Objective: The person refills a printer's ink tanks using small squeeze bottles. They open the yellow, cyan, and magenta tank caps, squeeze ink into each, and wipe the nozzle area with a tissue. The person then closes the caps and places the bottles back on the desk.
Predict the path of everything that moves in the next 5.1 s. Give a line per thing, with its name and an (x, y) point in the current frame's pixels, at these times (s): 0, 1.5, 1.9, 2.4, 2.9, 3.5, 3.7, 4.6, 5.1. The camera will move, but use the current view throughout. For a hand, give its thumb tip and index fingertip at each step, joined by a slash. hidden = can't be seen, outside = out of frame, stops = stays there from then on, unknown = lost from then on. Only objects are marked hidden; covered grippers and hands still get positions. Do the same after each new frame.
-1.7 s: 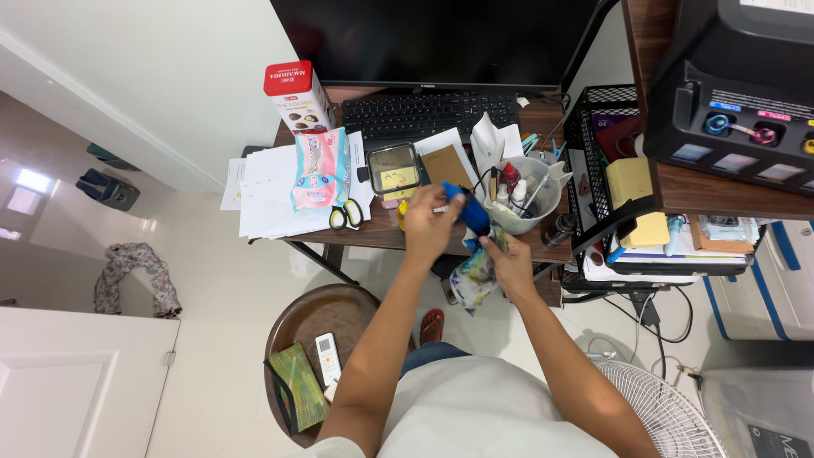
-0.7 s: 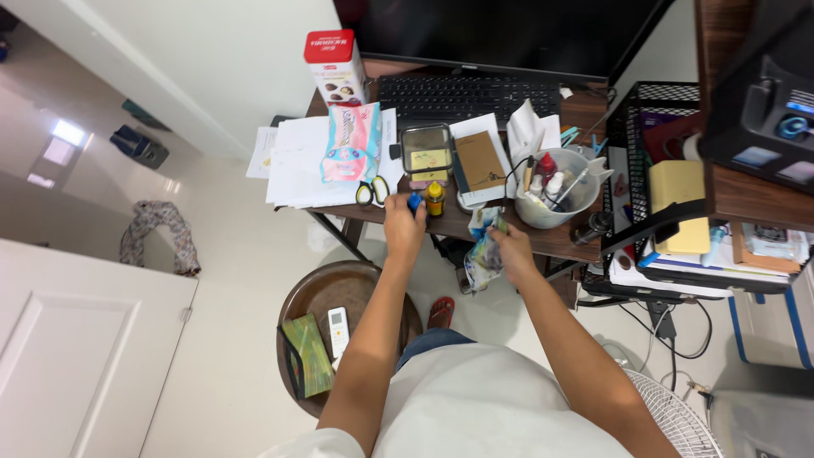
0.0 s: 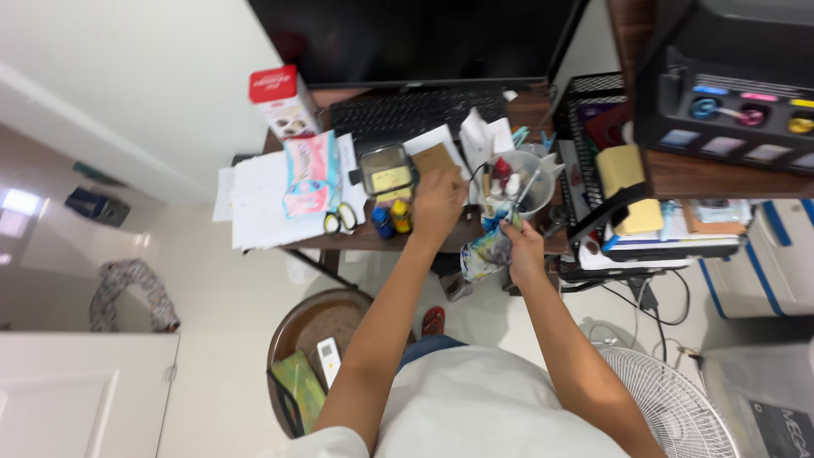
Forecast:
wipe stained blue and yellow: (487, 248) (728, 190) (725, 178) (705, 170) (706, 167) (738, 192) (712, 206) (613, 211) (581, 214)
cyan ink tank cap: (706, 108) (695, 139) (701, 138) (697, 141) (698, 138) (700, 123) stops
left hand: (466, 187)/(456, 169) (710, 134)/(705, 127) (706, 135)/(699, 133) (698, 142)/(690, 125) (685, 162)/(686, 150) (687, 170)/(685, 131) (672, 157)/(670, 151) (600, 182)/(605, 185) (549, 176)/(559, 174)
right hand: (504, 223)/(501, 218) (721, 184)/(740, 160) (721, 172)/(736, 144) (707, 172)/(715, 150) (703, 165)/(713, 139) (759, 172)/(783, 148) (757, 181)/(765, 151) (661, 196)/(670, 163) (628, 197)/(634, 170)

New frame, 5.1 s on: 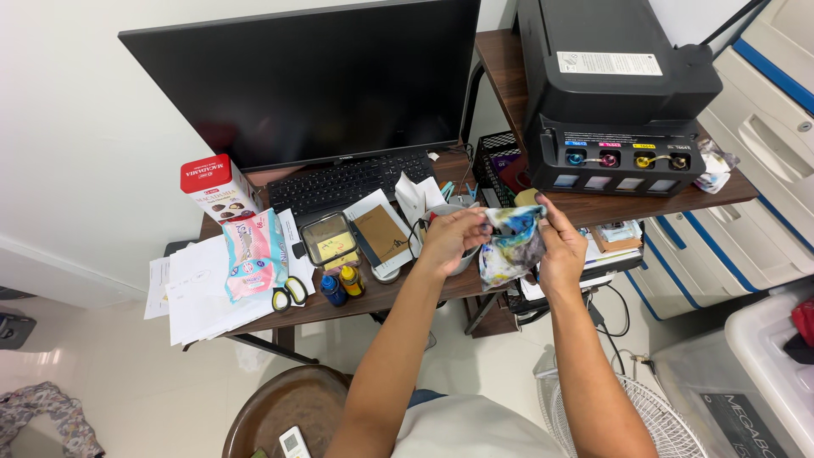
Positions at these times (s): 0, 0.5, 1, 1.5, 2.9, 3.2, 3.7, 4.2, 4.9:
wipe stained blue and yellow: (511, 242) (487, 243) (475, 226) (450, 169) (402, 179) (395, 185) (399, 195) stops
folded white paper: (416, 196) (416, 196) (416, 196) (415, 181) (410, 170) (415, 181) stops
left hand: (477, 214)/(486, 210) (441, 205)/(458, 221) (450, 233)/(447, 251) (426, 185)/(414, 202) (410, 216)/(390, 202) (406, 217)/(372, 193) (374, 182)/(404, 185) (355, 197)/(400, 186) (424, 220)/(418, 205)
right hand: (543, 221)/(541, 198) (509, 235)/(512, 217) (505, 230)/(508, 213) (485, 187)/(493, 169) (420, 193)/(417, 187) (424, 199)/(413, 194) (443, 173)/(437, 168) (481, 168)/(429, 166) (486, 206)/(484, 196)

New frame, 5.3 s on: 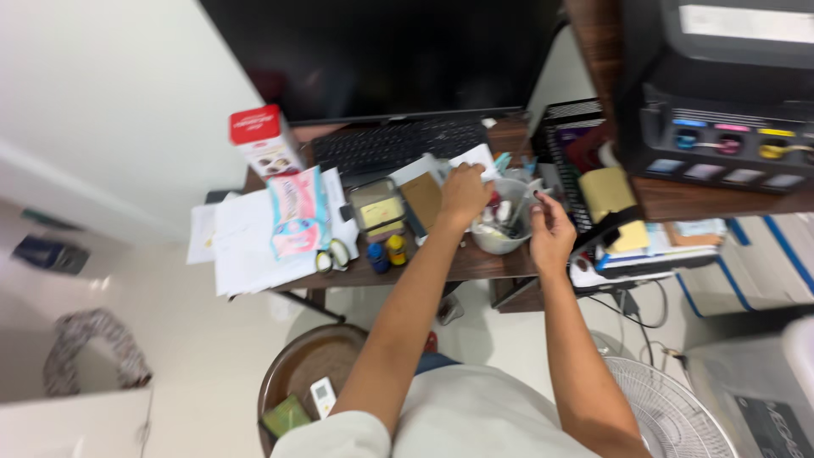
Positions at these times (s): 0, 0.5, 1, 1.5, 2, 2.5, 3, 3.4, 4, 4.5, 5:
white wet wipe with pink stains: hidden hidden hidden hidden (306, 192) (281, 149) (392, 119) (523, 206) (571, 230) (549, 231) (552, 225)
magenta ink bottle: (493, 200) (493, 200) (493, 200) (493, 200) (493, 200) (493, 200) (493, 200) (488, 202) (483, 205) (480, 207) (505, 182)
left hand: (492, 182)/(483, 169) (317, 182)/(312, 175) (304, 200)/(306, 202) (314, 208)/(314, 207) (314, 203)/(308, 202) (269, 140)/(271, 142) (362, 91)/(369, 100) (561, 139)/(559, 144) (569, 171)/(564, 165) (484, 200)/(480, 188) (510, 173)/(503, 163)
right hand: (534, 206)/(536, 193) (382, 186)/(373, 169) (323, 204)/(313, 194) (326, 208)/(319, 197) (326, 208)/(321, 198) (336, 191)/(330, 179) (434, 162)/(423, 168) (556, 207)/(540, 188) (605, 234)/(595, 225) (571, 225)/(559, 222) (576, 241)/(560, 219)

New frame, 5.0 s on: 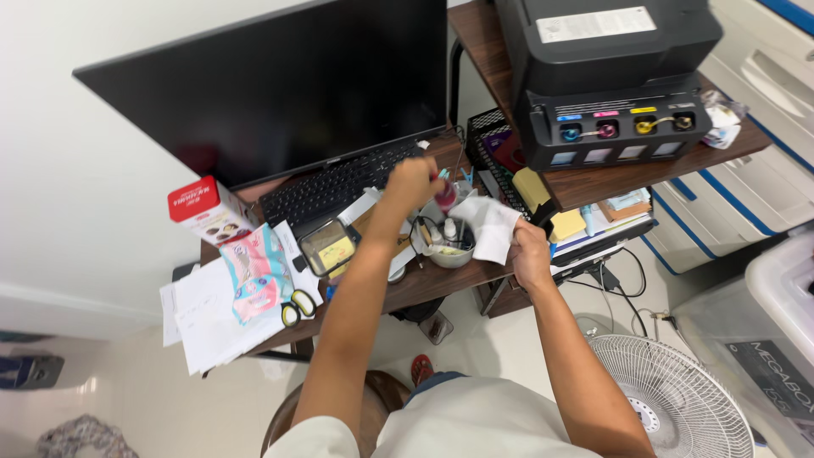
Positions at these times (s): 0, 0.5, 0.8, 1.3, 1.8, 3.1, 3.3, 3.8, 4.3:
white wet wipe with pink stains: (490, 225) (483, 193) (462, 206) (475, 204) (472, 183) (469, 207) (470, 208) (464, 198) (452, 203)
magenta ink bottle: (445, 193) (456, 186) (467, 169) (491, 172) (491, 174) (465, 212) (464, 215) (462, 211) (456, 208)
left hand: (441, 186)/(432, 177) (456, 168)/(448, 159) (473, 171)/(466, 162) (461, 195)/(455, 186) (475, 220)/(461, 191) (440, 206)/(449, 202) (448, 208)/(452, 194) (454, 205)/(452, 209) (422, 196)/(429, 194)
right hand: (515, 235)/(496, 218) (468, 205)/(476, 184) (456, 196)/(470, 173) (479, 178)/(480, 174) (487, 174)/(475, 164) (489, 165)/(467, 168) (484, 168)/(463, 172) (477, 160)/(462, 167) (475, 161)/(457, 167)

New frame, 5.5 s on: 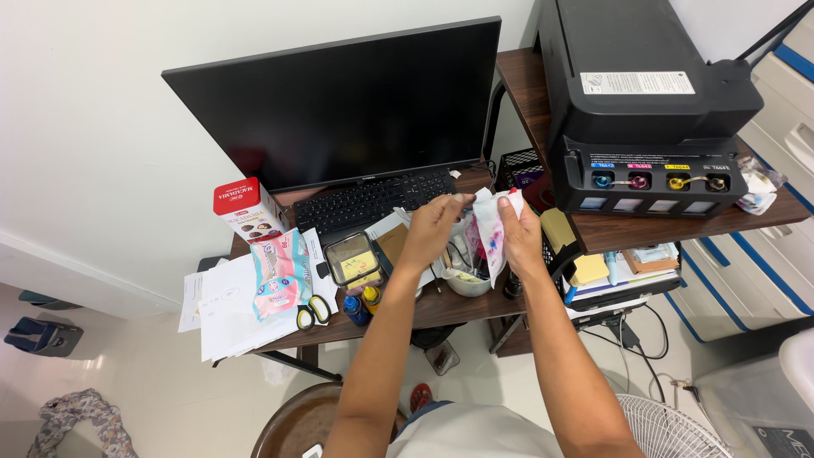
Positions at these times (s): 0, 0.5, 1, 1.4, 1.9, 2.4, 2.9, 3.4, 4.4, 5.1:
white wet wipe with pink stains: (491, 229) (492, 234) (548, 228) (566, 234) (632, 254) (662, 243) (666, 228) (668, 220) (670, 209) (662, 193)
magenta ink bottle: (487, 234) (501, 219) (565, 228) (582, 235) (648, 239) (674, 228) (664, 215) (664, 214) (667, 204) (662, 188)
left hand: (461, 198)/(473, 200) (479, 209)/(479, 214) (557, 261)/(543, 227) (562, 282)/(546, 218) (630, 290)/(612, 215) (642, 176)/(646, 169) (628, 184)/(637, 175) (623, 177)/(630, 173) (626, 171)/(634, 169) (628, 166)/(634, 169)
right hand: (505, 200)/(494, 202) (500, 206)/(491, 207) (580, 214)/(562, 214) (606, 219)/(575, 227) (621, 260)/(623, 234) (644, 247)/(663, 231) (642, 242)/(680, 222) (655, 243)/(693, 213) (671, 238)/(688, 179) (691, 218)/(683, 176)

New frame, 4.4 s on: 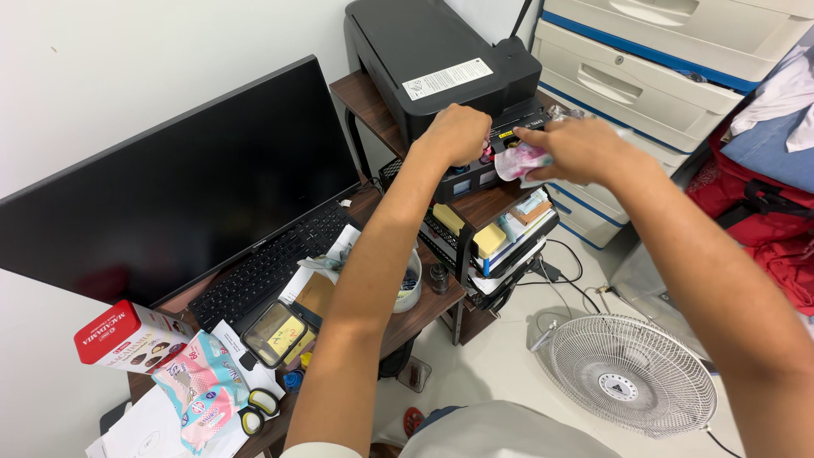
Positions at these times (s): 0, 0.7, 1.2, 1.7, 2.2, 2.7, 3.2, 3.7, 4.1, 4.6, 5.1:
white wet wipe with pink stains: (520, 162) (509, 152) (503, 152) (502, 146) (501, 144) (499, 147) (495, 148) (495, 147) (574, 109) (576, 115) (585, 110)
magenta ink bottle: (516, 159) (507, 148) (502, 148) (499, 142) (500, 140) (499, 140) (494, 143) (494, 142) (496, 148) (500, 145) (506, 149)
right hand: (530, 184)/(522, 133) (536, 163)/(516, 133) (529, 142)/(513, 133) (535, 145)/(502, 120) (535, 142)/(506, 120) (527, 143)/(514, 132) (518, 141)/(514, 133) (521, 148)/(510, 136) (523, 148)/(517, 136) (522, 145)/(519, 134) (538, 152)/(519, 136)

